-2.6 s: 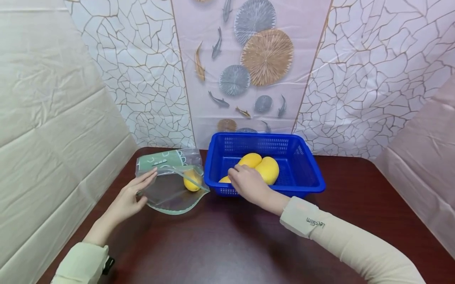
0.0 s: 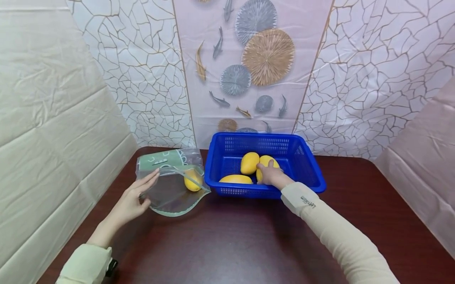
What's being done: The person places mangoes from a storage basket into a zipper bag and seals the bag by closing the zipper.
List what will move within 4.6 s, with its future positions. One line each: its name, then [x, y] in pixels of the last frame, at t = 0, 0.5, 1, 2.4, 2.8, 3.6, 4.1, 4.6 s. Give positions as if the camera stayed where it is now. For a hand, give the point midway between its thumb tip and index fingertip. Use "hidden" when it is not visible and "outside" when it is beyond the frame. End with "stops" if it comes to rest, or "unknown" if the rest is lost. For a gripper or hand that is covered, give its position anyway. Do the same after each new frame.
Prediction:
large yellow mango: [267, 170] [269, 168] [269, 165] [263, 155] [261, 156] [255, 163] [246, 168] [239, 173]
right hand: [261, 174] [265, 174] [264, 165] [265, 154] [265, 155] [260, 158] [255, 162] [251, 165]

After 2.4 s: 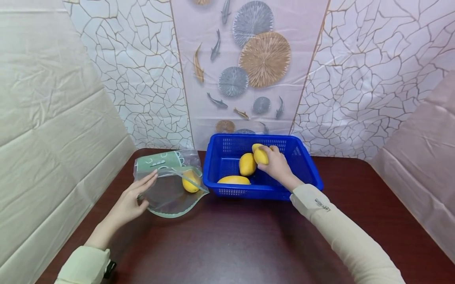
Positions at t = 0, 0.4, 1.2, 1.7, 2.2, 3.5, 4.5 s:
large yellow mango: [261, 155] [259, 157] [253, 163] [244, 168] [237, 173] [199, 202] [195, 214]
right hand: [263, 155] [262, 156] [258, 159] [253, 162] [248, 166] [210, 196] [198, 219]

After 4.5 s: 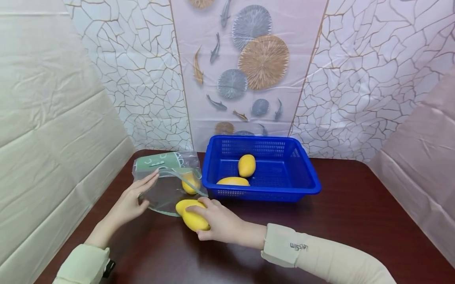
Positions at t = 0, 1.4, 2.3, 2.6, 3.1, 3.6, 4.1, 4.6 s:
large yellow mango: [194, 215] [189, 205] [191, 198] [191, 197] [187, 197] [186, 194] [185, 191] [188, 184]
small yellow mango: [190, 183] [190, 183] [191, 180] [191, 179] [191, 178] [191, 174] [188, 168] [186, 164]
right hand: [197, 219] [190, 214] [190, 207] [188, 204] [180, 207] [177, 202] [177, 195] [184, 192]

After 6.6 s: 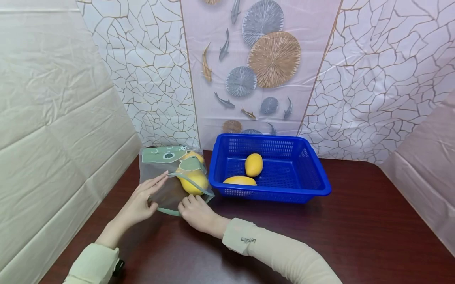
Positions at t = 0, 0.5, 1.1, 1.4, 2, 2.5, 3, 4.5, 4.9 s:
right hand: [188, 204] [194, 210] [204, 210] [208, 212] [223, 210] [231, 205] [249, 193] [252, 177] [251, 177]

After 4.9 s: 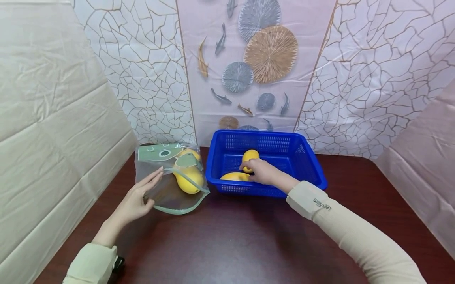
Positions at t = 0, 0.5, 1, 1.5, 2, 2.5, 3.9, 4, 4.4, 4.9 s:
medium golden mango: [237, 178] [237, 178] [237, 178] [237, 178] [233, 179] [234, 178] [241, 176] [241, 175] [243, 173] [244, 169]
right hand: [248, 174] [245, 174] [243, 175] [241, 174] [233, 172] [234, 173] [246, 174] [246, 174] [245, 171] [247, 169]

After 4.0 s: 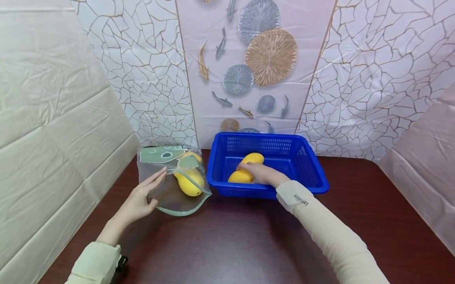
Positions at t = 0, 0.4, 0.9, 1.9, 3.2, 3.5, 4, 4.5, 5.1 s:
medium golden mango: [242, 177] [243, 175] [244, 171] [251, 165] [248, 169] [249, 171] [250, 172] [247, 172] [239, 177]
right hand: [247, 176] [246, 173] [247, 171] [254, 163] [253, 167] [253, 169] [254, 171] [251, 170] [244, 175]

